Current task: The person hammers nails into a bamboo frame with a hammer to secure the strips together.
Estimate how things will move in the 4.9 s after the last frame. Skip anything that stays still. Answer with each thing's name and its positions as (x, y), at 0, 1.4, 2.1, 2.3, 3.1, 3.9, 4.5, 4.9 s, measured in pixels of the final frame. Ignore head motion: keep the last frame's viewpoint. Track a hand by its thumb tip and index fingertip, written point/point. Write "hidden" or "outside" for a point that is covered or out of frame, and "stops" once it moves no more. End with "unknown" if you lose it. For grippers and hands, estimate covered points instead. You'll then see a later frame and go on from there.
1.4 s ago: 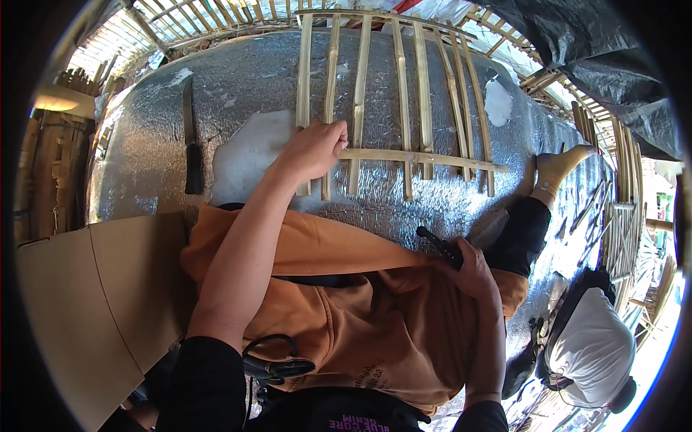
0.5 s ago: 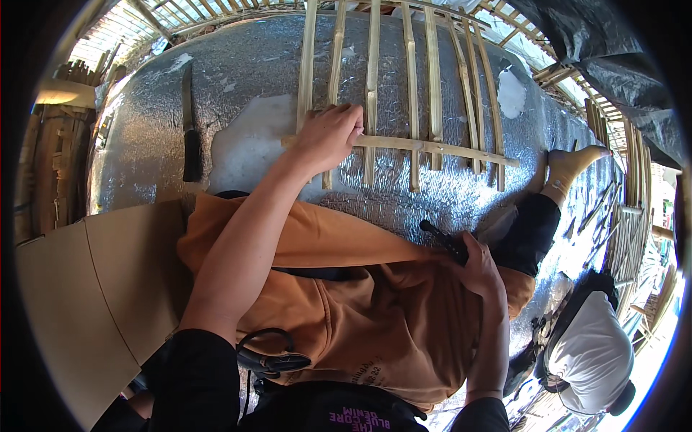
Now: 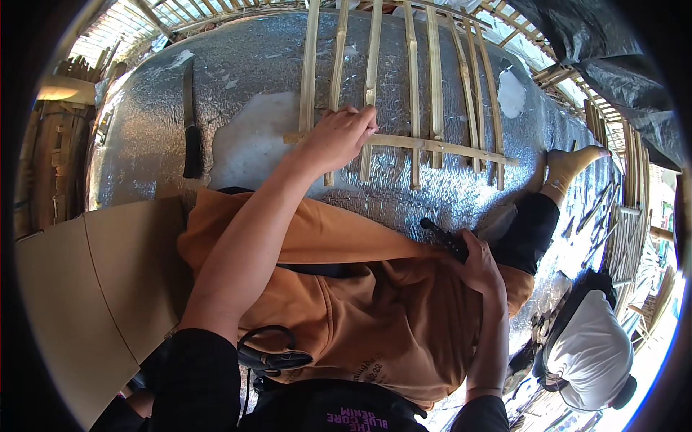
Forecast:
small black claw hammer: (443, 238) (432, 159) (396, 146) (406, 145) (406, 111) stops
small metal nail: hidden (360, 120) (366, 132) (366, 133) hidden (370, 125) stops
left hand: (368, 131)/(367, 126) (349, 116)/(347, 114) (361, 133)/(359, 128) (360, 134)/(361, 129) (355, 137)/(359, 135) (360, 129)/(366, 118) (363, 132)/(369, 122) (365, 133)/(371, 124)
right hand: (445, 258)/(457, 237) (405, 189)/(430, 189) (365, 172)/(396, 167) (374, 165)/(401, 166) (384, 138)/(402, 126) (377, 140)/(390, 131) stops

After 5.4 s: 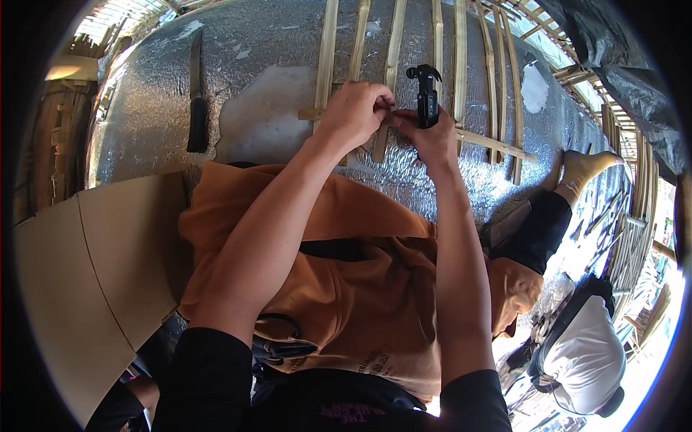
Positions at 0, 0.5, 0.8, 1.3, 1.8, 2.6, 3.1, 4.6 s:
small black claw hammer: (427, 96) (426, 96) (426, 96) (442, 109) (414, 143) (416, 149) (412, 148) (431, 153)
small metal nail: (391, 109) (391, 109) (390, 110) (389, 108) (381, 96) (387, 103) (387, 107) (401, 119)
left hand: (382, 111)/(388, 102) (382, 111)/(389, 102) (381, 113)/(387, 104) (384, 111)/(384, 103) (383, 99)/(378, 95) (386, 105)/(378, 102) (387, 106)/(381, 103) (396, 123)/(393, 117)
right hand: (396, 120)/(408, 114) (397, 120)/(408, 114) (397, 121)/(407, 115) (399, 125)/(421, 120) (378, 163)/(408, 155) (388, 163)/(408, 160) (387, 164)/(405, 157) (411, 157)/(426, 164)

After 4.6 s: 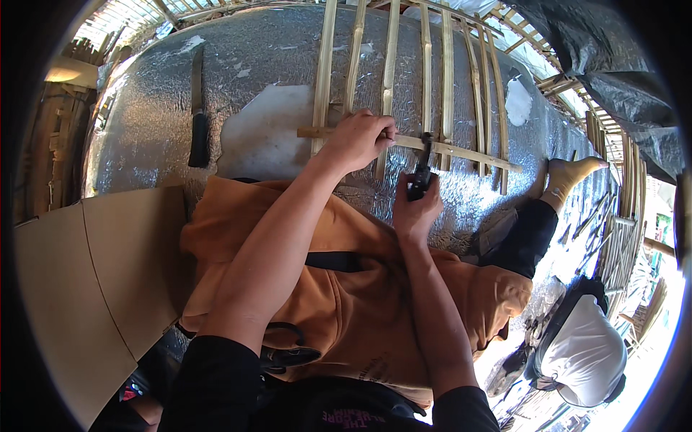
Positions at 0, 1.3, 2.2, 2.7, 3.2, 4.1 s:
small black claw hammer: (422, 168) (441, 170) (445, 171) (452, 171) (452, 173) (464, 173)
small metal nail: (394, 137) (394, 133) (393, 125) (388, 115) (383, 120) (378, 122)
left hand: (389, 141)/(385, 135) (392, 136)/(387, 132) (391, 128)/(385, 122) (389, 116)/(381, 113) (382, 121)/(375, 117) (377, 123)/(370, 120)
right hand: (403, 173)/(417, 179) (415, 173)/(428, 178) (422, 171)/(432, 178) (418, 171)/(438, 182) (427, 173)/(440, 178) (437, 169)/(451, 180)

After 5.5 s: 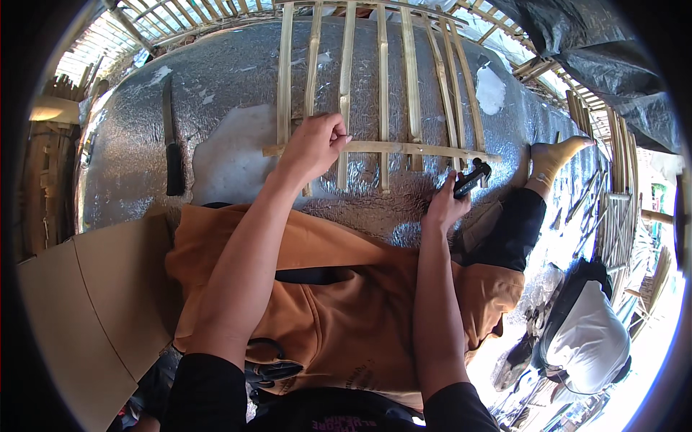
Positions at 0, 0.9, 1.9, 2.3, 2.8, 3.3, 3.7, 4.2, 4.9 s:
small black claw hammer: (470, 179) (459, 173) stops
small metal nail: (349, 137) (349, 137) (338, 115) (318, 191) (349, 151) (331, 137) (331, 135) (342, 138) (346, 140)
left hand: (347, 139)/(338, 137) (348, 137)/(337, 136) (335, 115)/(332, 108) (319, 193)/(322, 177) (348, 155)/(350, 142) (331, 137)/(331, 130) (333, 135)/(332, 130) (339, 138)/(339, 130) (344, 141)/(345, 134)
right hand: (454, 171)/(453, 175) (438, 169)/(443, 174) (447, 167)/(442, 177) stops

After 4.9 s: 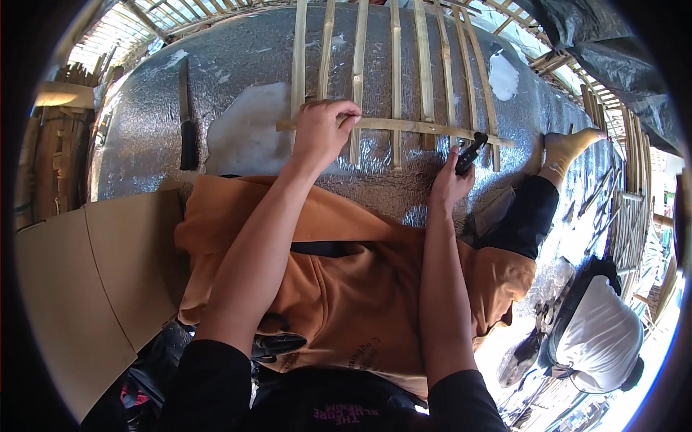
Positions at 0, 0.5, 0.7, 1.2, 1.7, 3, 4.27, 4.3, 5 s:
small black claw hammer: (470, 153) (468, 152) (467, 152) (468, 152) (461, 111) (382, 149) (391, 149) (393, 149) (387, 146)
left hand: (356, 119)/(356, 112) (356, 116)/(358, 109) (357, 120)/(359, 112) (358, 122)/(355, 116) (361, 123)/(356, 117) (355, 121)/(357, 117) (359, 115)/(355, 112) (358, 115)/(354, 112) (341, 99)/(343, 96)
right hand: (455, 147)/(452, 159) (452, 146)/(452, 156) (451, 146)/(451, 158) (452, 148)/(450, 158) (445, 124)/(452, 114) (377, 161)/(379, 157) (388, 157)/(385, 153) (389, 157)/(386, 153) (383, 158)/(380, 153)

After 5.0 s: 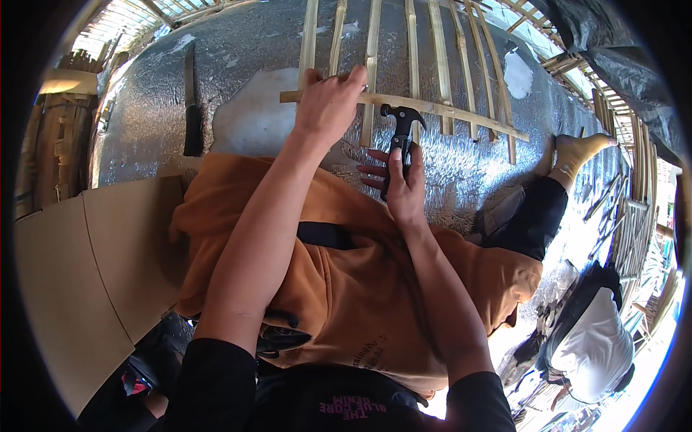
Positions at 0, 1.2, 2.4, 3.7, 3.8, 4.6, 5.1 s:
small black claw hammer: (401, 138) (397, 138) (402, 142) (412, 113) (411, 108) (408, 114) (403, 118)
small metal nail: hidden (370, 93) (373, 102) stops
left hand: (357, 87)/(358, 85) (364, 91)/(362, 87) (372, 102)/(372, 93) (372, 108)/(367, 101) stops
right hand: (397, 150)/(394, 144) (393, 147)/(392, 141) (397, 150)/(397, 148) (404, 137)/(415, 123) (406, 131)/(418, 116) (401, 138)/(418, 120) (397, 139)/(413, 122)

